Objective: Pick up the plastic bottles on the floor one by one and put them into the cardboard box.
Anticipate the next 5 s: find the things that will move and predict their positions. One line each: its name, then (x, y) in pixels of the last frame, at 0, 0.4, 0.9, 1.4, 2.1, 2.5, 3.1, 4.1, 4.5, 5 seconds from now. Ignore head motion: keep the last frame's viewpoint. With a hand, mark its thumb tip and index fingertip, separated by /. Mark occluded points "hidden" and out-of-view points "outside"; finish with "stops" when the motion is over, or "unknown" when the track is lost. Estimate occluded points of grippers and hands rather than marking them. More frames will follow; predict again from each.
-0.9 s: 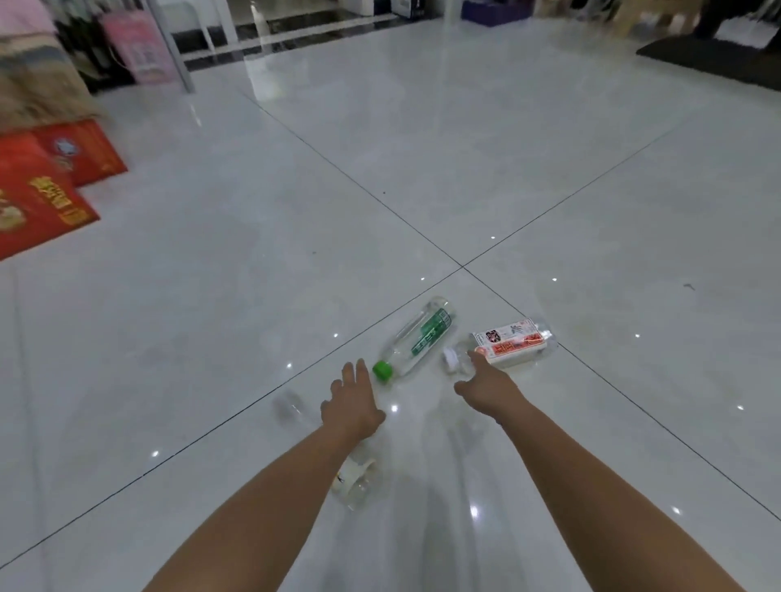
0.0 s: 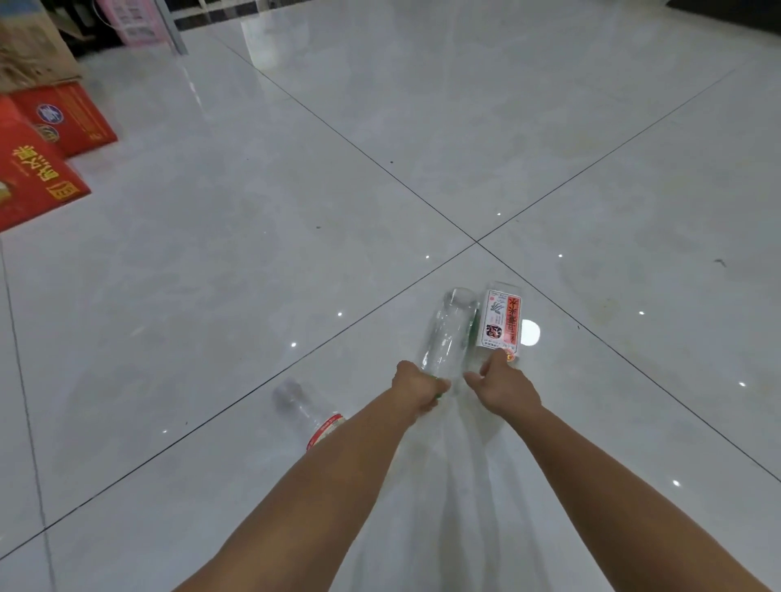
clear bottle with green cap and green label: (448, 334) (474, 342) outside hidden hidden hidden hidden hidden hidden hidden
square bottle with red and white label: (499, 326) (523, 342) outside hidden hidden hidden hidden hidden hidden hidden
clear bottle with red-edged white and yellow label: (322, 430) (322, 430) (322, 430) (322, 430) (322, 430) (322, 430) (322, 430) (322, 430) (322, 430) (398, 465)
left hand: (452, 382)/(432, 382) (480, 392)/(476, 390) outside unknown
right hand: (470, 370)/(490, 366) (505, 378)/(518, 379) outside unknown

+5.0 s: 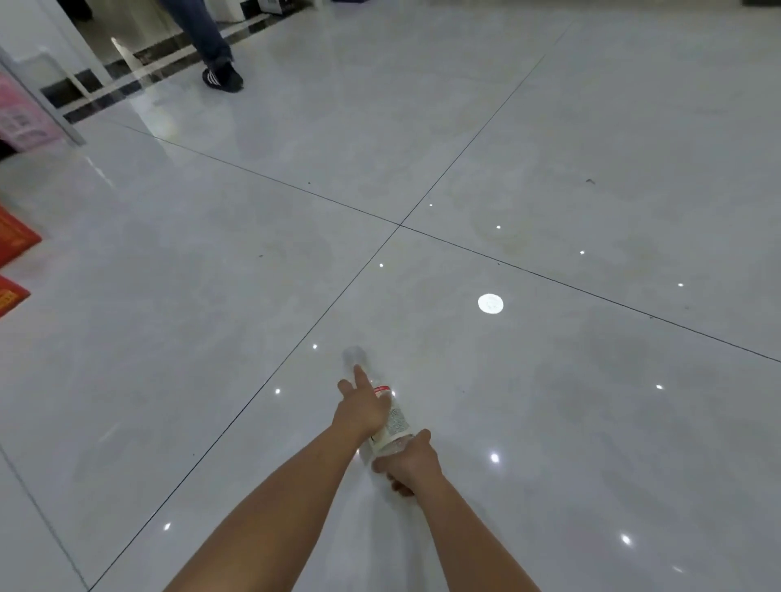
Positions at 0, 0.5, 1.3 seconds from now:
clear bottle with red-edged white and yellow label: (383, 413) (705, 444) hidden
left hand: (386, 390)/(353, 361) (693, 432)/(644, 377) unknown
right hand: (372, 463)/(406, 443) (632, 465)/(681, 483) unknown

